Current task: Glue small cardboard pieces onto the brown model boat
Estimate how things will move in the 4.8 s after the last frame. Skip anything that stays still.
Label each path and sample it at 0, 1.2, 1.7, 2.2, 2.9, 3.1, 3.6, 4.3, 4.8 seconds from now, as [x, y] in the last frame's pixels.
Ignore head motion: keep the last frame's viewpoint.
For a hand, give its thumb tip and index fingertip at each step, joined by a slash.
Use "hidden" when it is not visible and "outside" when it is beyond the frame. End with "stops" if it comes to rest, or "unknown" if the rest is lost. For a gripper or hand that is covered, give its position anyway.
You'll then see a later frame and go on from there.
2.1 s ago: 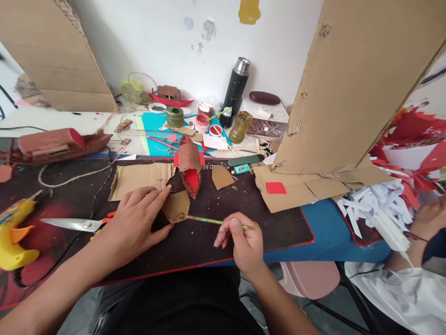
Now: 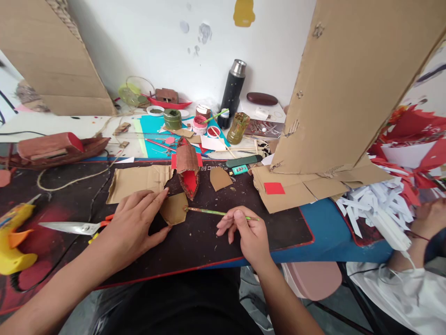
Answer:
green paintbrush: [216, 213] [205, 225] [199, 226] [205, 222] [213, 221] [214, 219] [213, 220] [216, 219] [221, 214]
left hand: [167, 222]/[170, 190] [164, 224]/[173, 191] [159, 225]/[174, 194] [169, 221]/[173, 195] [160, 214]/[187, 197] [164, 214]/[182, 193] [166, 215]/[177, 188] stops
right hand: [235, 207]/[223, 220] [220, 215]/[211, 233] [211, 218]/[202, 235] [219, 214]/[208, 230] [227, 214]/[216, 229] [228, 213]/[216, 227] [229, 215]/[218, 231] [231, 213]/[219, 228] [233, 210]/[221, 225]

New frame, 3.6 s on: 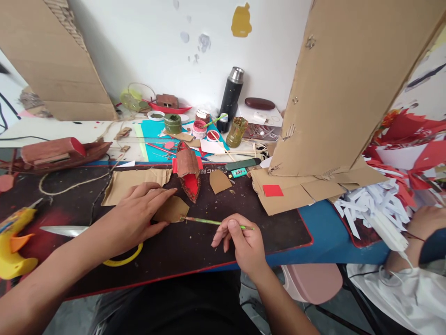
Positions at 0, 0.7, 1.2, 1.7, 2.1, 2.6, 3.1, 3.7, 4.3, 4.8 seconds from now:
green paintbrush: [213, 222] [216, 221] [221, 216] [213, 227] [207, 229] [220, 219] [208, 208] [215, 228] [219, 229] [221, 227]
right hand: [229, 216]/[218, 233] [231, 215]/[220, 230] [233, 212]/[221, 227] [229, 222]/[218, 239] [218, 224]/[206, 239] [234, 215]/[221, 230] [219, 208]/[206, 218] [226, 225]/[213, 240] [231, 225]/[218, 239] [232, 223]/[218, 235]

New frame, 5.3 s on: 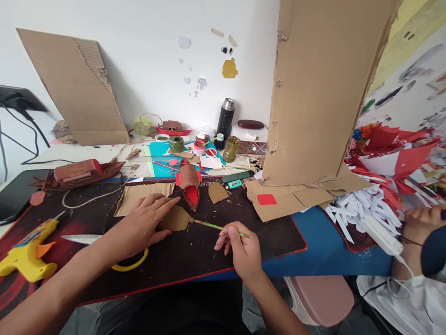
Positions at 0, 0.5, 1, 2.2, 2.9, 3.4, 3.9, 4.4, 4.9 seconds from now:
green paintbrush: [217, 228] [232, 226] [271, 207] [256, 164] [234, 142] [233, 146] stops
small olive-painted cardboard piece: [176, 219] [174, 224] [226, 215] [231, 215] stops
left hand: [167, 226]/[179, 199] [168, 232]/[180, 203] [219, 222]/[233, 197] [204, 246]/[195, 234] unknown
right hand: [229, 223]/[218, 236] [257, 217]/[243, 231] [299, 207]/[287, 216] [274, 162]/[254, 173] [235, 153]/[227, 147] [236, 155]/[227, 146] [242, 162]/[237, 152] [241, 197]/[235, 202] [246, 215]/[240, 219]

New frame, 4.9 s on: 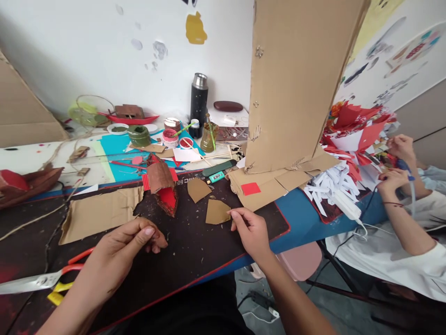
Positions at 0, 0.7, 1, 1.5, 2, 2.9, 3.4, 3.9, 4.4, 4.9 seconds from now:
small olive-painted cardboard piece: [217, 212] [217, 212] [217, 212] [220, 213] [213, 222] [198, 213] stops
torn corrugated cardboard sheet: [102, 213] [102, 213] [102, 213] [102, 213] [102, 213] [114, 210] [111, 209] [65, 141] [88, 143] [96, 141]
left hand: [157, 226]/[160, 243] [178, 230]/[172, 244] [192, 228]/[182, 240] [209, 223]/[222, 195] [207, 231]/[217, 200] [114, 219]/[121, 186] [117, 222]/[125, 185] [98, 145]/[89, 121] [106, 148]/[107, 121] [134, 176]/[166, 160]

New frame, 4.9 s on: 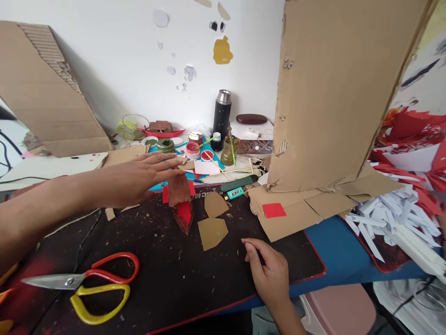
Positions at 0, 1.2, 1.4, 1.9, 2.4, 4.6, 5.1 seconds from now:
brown and red model boat: [180, 197] [159, 190] [160, 191] [153, 190] [149, 188] [153, 180] [153, 176]
left hand: [156, 188]/[185, 173] [165, 184]/[148, 169] [162, 184]/[140, 176] [148, 184]/[130, 176] [134, 182]/[138, 180] [59, 180]/[82, 165] [89, 223]/[108, 202]
right hand: [249, 241]/[240, 243] [249, 243]/[240, 244] [250, 244]/[239, 245] [250, 244]/[241, 244] [248, 241]/[238, 245] [186, 180]/[183, 186] [189, 177]/[184, 182]

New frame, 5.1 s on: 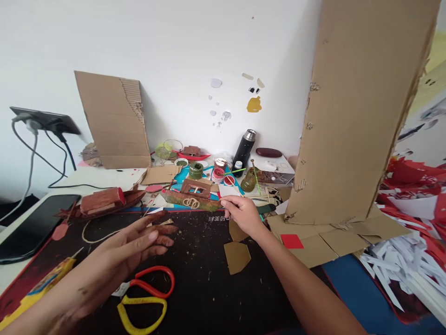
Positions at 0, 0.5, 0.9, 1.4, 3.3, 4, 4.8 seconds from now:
brown and red model boat: [194, 196] [200, 205] [201, 209] [199, 205] [191, 204] [214, 238] [221, 249]
left hand: [160, 233]/[165, 217] [182, 214]/[178, 205] [186, 213]/[179, 209] [181, 207]/[176, 205] [180, 224]/[165, 199] [204, 254]/[205, 227] [199, 252]/[198, 217]
right hand: [221, 201]/[215, 204] [230, 209]/[223, 212] [230, 212]/[223, 214] [237, 207]/[229, 204] [239, 205]/[226, 213] [241, 208]/[231, 224] [237, 209]/[228, 216]

